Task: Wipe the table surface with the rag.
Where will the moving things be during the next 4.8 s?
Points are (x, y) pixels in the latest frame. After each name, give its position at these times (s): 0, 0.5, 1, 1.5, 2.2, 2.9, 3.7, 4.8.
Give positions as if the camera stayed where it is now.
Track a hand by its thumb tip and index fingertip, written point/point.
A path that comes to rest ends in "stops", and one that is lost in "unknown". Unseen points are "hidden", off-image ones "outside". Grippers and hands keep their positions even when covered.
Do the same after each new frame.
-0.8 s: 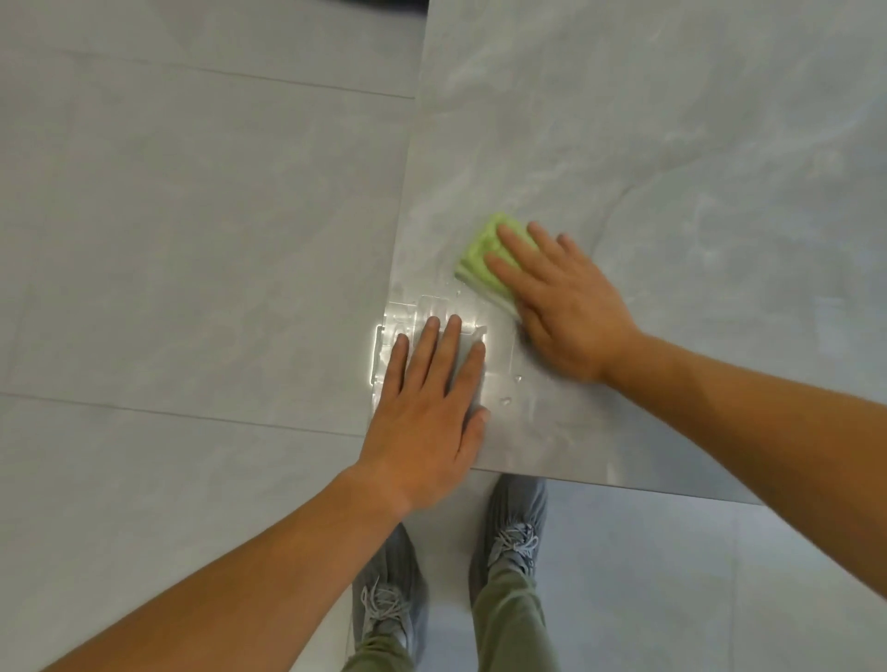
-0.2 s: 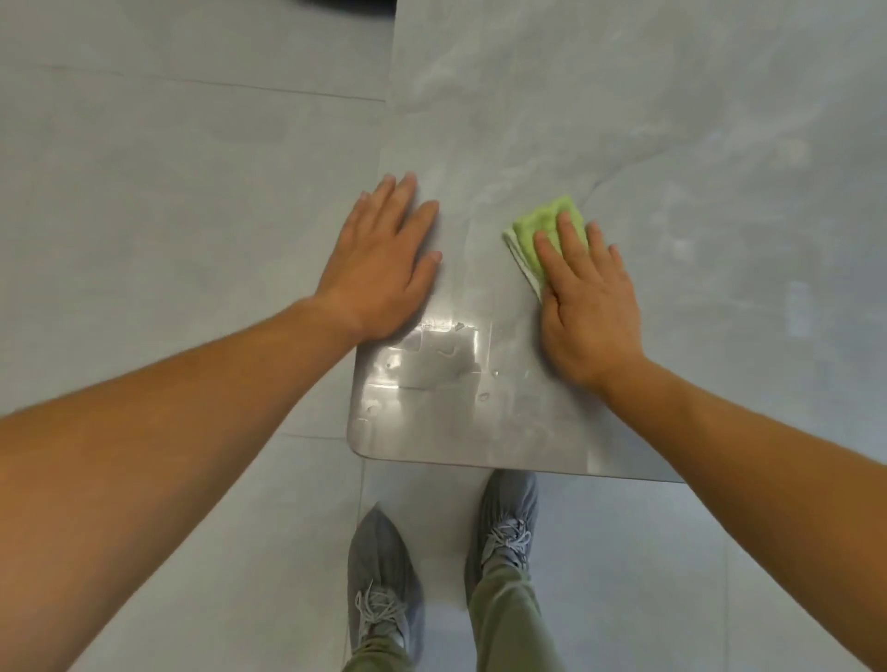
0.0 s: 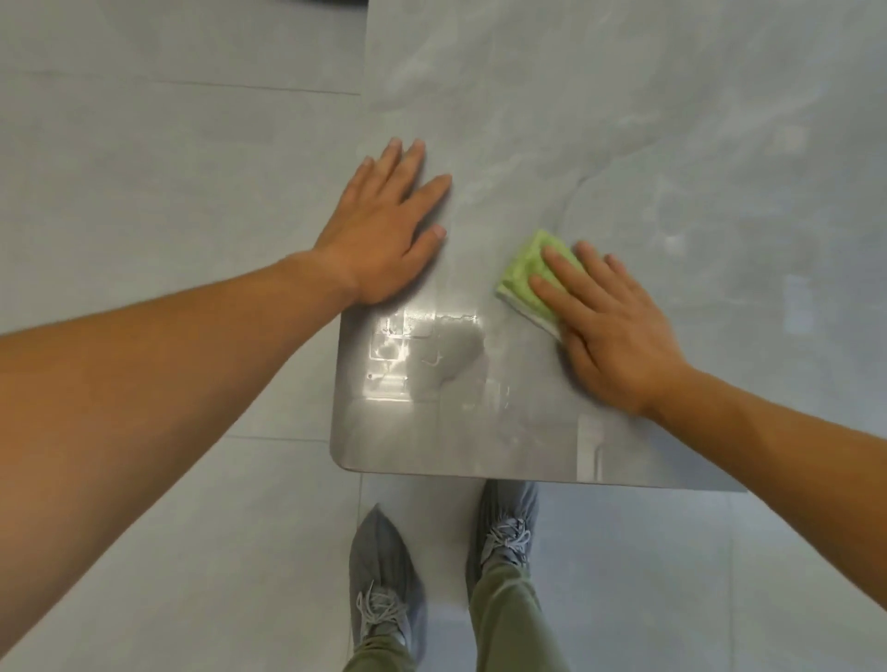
light green rag: (542, 280) (458, 291) (377, 302) (515, 351) (475, 354) (507, 372) (406, 302) (750, 395)
left hand: (437, 227)/(440, 174) (433, 188)/(455, 143) (432, 201)/(451, 149) (440, 222)/(465, 183) (442, 225)/(459, 202) (520, 315)/(510, 314) (404, 147)/(422, 176) (557, 377)/(551, 344)
right hand: (568, 324)/(541, 275) (469, 338)/(454, 278) (397, 345)/(368, 293) (493, 411)/(503, 344) (481, 406)/(470, 352) (519, 360)/(539, 359) (421, 352)/(401, 296) (711, 413)/(744, 376)

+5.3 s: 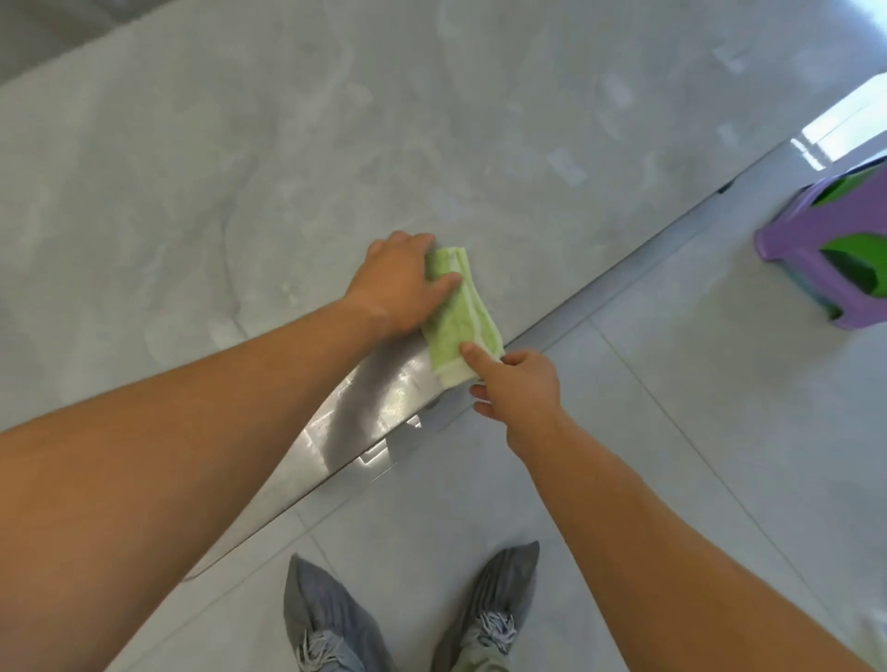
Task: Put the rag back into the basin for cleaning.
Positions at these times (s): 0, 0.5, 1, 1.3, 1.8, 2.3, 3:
light green rag: (459, 319) (693, 278) outside outside outside stops
left hand: (455, 276)/(433, 249) (684, 220)/(651, 231) outside outside outside outside outside
right hand: (461, 341)/(492, 362) (725, 276)/(715, 286) outside outside outside outside outside

